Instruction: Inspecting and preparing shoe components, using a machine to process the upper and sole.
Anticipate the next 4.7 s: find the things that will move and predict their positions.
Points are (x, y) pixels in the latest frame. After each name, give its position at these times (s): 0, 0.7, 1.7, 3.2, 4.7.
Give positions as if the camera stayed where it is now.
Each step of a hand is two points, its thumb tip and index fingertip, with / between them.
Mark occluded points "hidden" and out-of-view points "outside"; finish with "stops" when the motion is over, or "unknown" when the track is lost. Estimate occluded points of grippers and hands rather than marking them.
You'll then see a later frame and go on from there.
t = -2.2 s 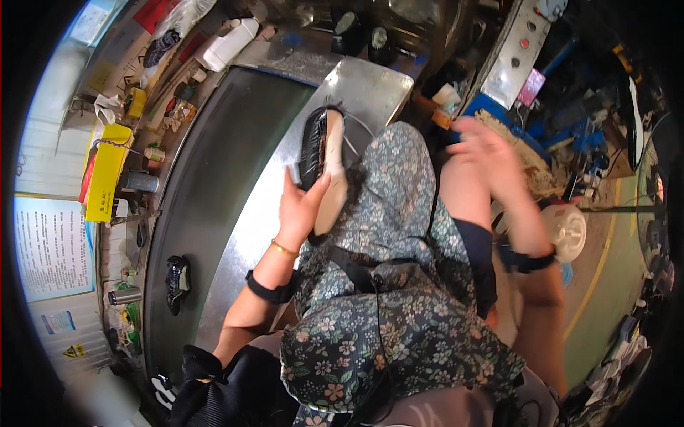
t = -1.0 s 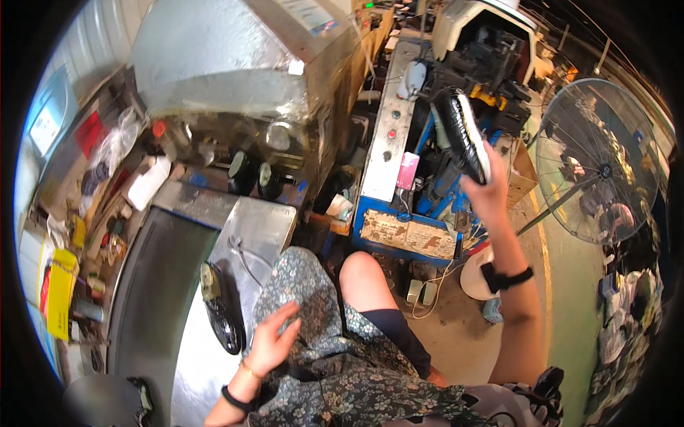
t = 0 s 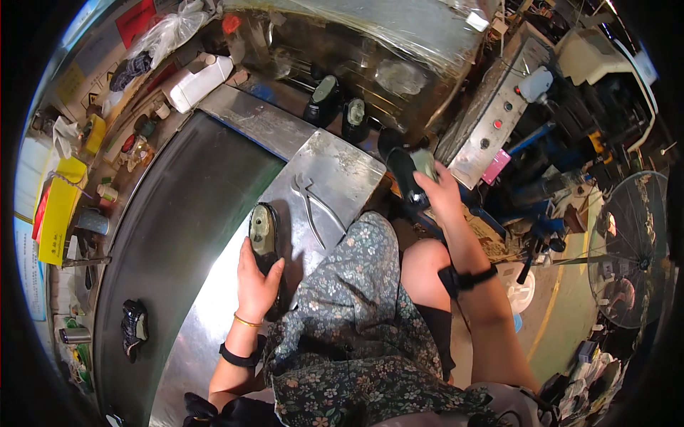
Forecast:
black glossy shoe on a last: (266, 251) (270, 254) (601, 195) (597, 180) hidden
black glossy shoe on a last: (411, 176) (381, 120) stops
black glossy shoe on a last: (134, 328) (134, 328) (134, 328) (134, 315) (386, 332)
left hand: (277, 264)/(246, 240) (260, 246)/(256, 233) (346, 302)/(346, 287) (151, 325)/(137, 328) (382, 249)/(399, 259)
right hand: (417, 175)/(422, 162) (320, 243)/(321, 198) (589, 200)/(597, 181) (579, 165)/(580, 148) (386, 297)/(394, 273)

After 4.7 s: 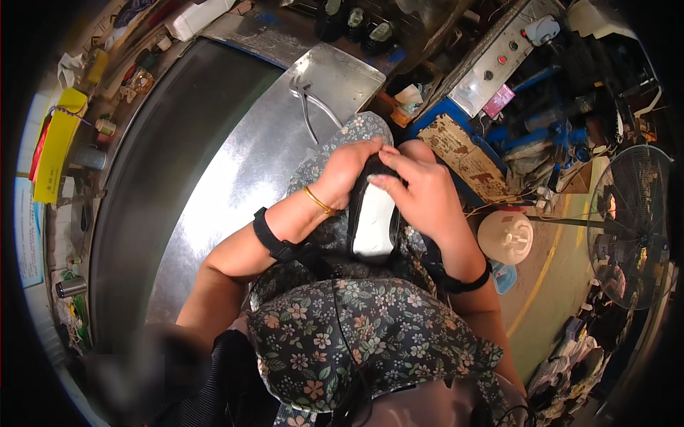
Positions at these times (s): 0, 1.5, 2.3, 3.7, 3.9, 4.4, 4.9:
black glossy shoe on a last: hidden (603, 148) (603, 148) (347, 189) (343, 193) (304, 147) (291, 23)
black glossy shoe on a last: (374, 208) (333, 191) (244, 163) stops
left hand: (375, 137)/(393, 153) (328, 153)/(317, 158) (242, 186)/(220, 158) (343, 158)/(329, 166) (338, 190)/(320, 167) (266, 127)/(286, 135) (296, 34)/(273, 19)
right hand: (377, 179)/(387, 156) (338, 177)/(365, 158) (484, 104)/(480, 94) (334, 216)/(380, 168) (334, 219)/(374, 165) (345, 174)/(340, 128) (388, 166)/(390, 155)

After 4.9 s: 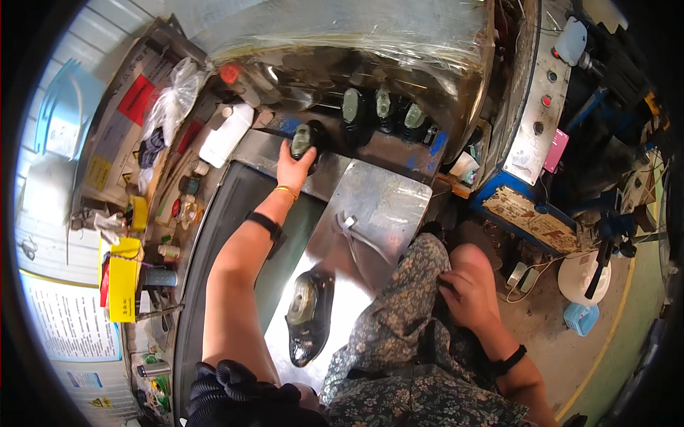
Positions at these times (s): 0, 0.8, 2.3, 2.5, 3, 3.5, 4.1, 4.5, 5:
black glossy shoe on a last: (307, 144) (313, 185) stops
black glossy shoe on a last: (309, 317) (304, 315) (664, 167) (667, 170) (653, 136) (669, 213) stops
black glossy shoe on a last: (210, 413) (210, 413) (210, 413) (210, 413) (210, 413) (210, 413) (210, 413) (225, 358) (227, 342)
left hand: (319, 151)/(290, 136) (310, 306)/(281, 288) (409, 342)/(413, 327) (419, 344)/(424, 329) (365, 331)/(366, 319) (279, 289)/(281, 277) (270, 302)/(271, 290) (224, 379)/(214, 378) (238, 364)/(228, 361)
right hand: (446, 290)/(447, 279) (426, 291)/(423, 286) (638, 177)/(650, 151) (641, 177)/(653, 152) (638, 141)/(643, 118) (483, 243)/(471, 227) (337, 377)/(324, 343) (395, 352)/(387, 334) (627, 241)/(624, 246)

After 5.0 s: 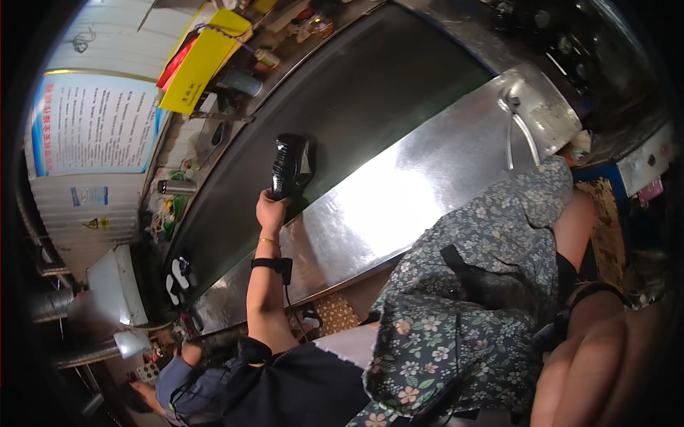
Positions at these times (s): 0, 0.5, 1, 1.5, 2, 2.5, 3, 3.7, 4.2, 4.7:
black glossy shoe on a last: (291, 168) (334, 127) (493, 172) (602, 335) (568, 298) (558, 313) (530, 236) (524, 242) (506, 204) (517, 220)
left hand: (288, 199)/(276, 193) (331, 150)/(317, 140) (422, 206)/(445, 158) (552, 225)/(552, 196) (561, 223)/(565, 216) (559, 234)/(564, 249) (536, 178)/(537, 156) (533, 200)/(540, 178) (507, 171)/(488, 167) (526, 130)/(523, 157)
right hand: (652, 302)/(649, 303) (619, 356)/(620, 333) (619, 343)/(648, 275) (605, 331)/(647, 281) (558, 272)/(571, 249) (543, 308)/(558, 277) (542, 225)/(538, 225) (530, 231)/(535, 218) (515, 196)/(540, 178) (562, 150)/(546, 153)

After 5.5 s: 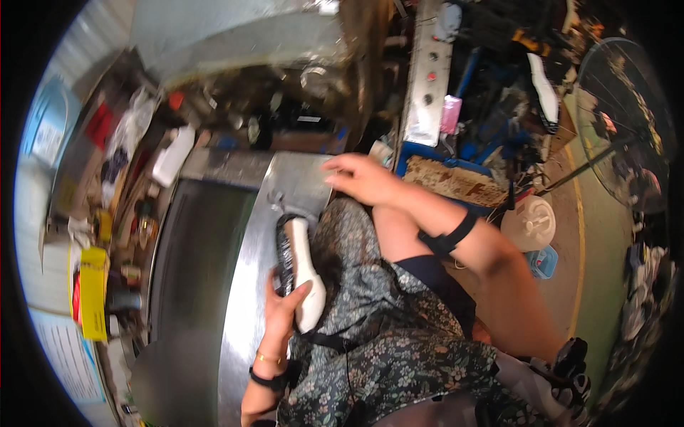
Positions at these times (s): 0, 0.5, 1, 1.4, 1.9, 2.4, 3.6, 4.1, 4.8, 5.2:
black glossy shoe on a last: (543, 92) (538, 75) (322, 258) (367, 294) (298, 131) stops
black glossy shoe on a last: (300, 272) (262, 271) (262, 271) (262, 271) (266, 277) (457, 128) (545, 73) (549, 73) (540, 45) (541, 100)
left hand: (307, 286)/(282, 268) (310, 302)/(287, 280) (276, 236)/(303, 227) (296, 287)/(268, 270) (263, 266)/(258, 260) (360, 290)/(353, 255) (363, 300)/(357, 282) (367, 303)/(363, 282) (365, 297)/(359, 279) (262, 308)/(254, 299)
right hand: (328, 180)/(325, 171) (533, 99)/(541, 75) (365, 306)/(359, 233) (403, 267)/(383, 265) (293, 178)/(296, 159) (472, 182)/(478, 130) (523, 96)/(528, 70) (523, 98)/(531, 75) (522, 69)/(528, 49) (516, 89)/(508, 70)

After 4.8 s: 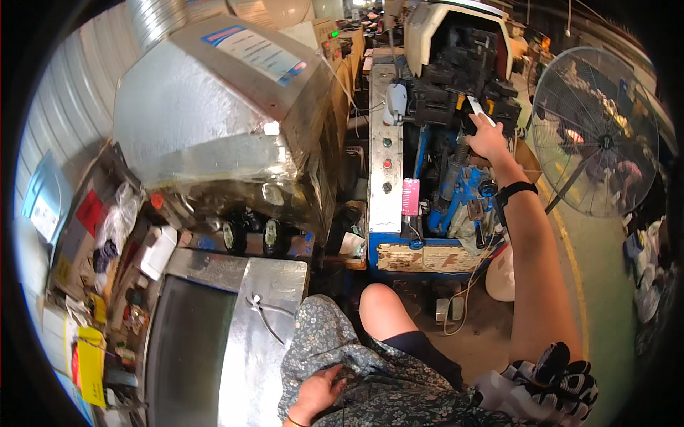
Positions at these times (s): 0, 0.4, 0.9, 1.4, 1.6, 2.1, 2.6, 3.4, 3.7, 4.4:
black glossy shoe on a last: (480, 115) (484, 177) stops
black glossy shoe on a last: hidden outside outside outside outside (211, 425) (284, 409) (303, 382) (313, 386) (286, 382)
left hand: (346, 383)/(340, 367) (253, 395)/(245, 387) outside outside outside (261, 350)/(297, 338) (335, 352)/(306, 331) (318, 341)/(316, 331) (318, 341)/(317, 328) (302, 359)/(288, 357)
right hand: (472, 139)/(475, 115) (468, 162)/(458, 145) (400, 283)/(392, 277) (388, 284)/(380, 273) (369, 284)/(363, 272) (296, 360)/(286, 337) (320, 346)/(315, 334) (332, 351)/(343, 352) (339, 357)/(343, 343) (314, 361)/(323, 335)

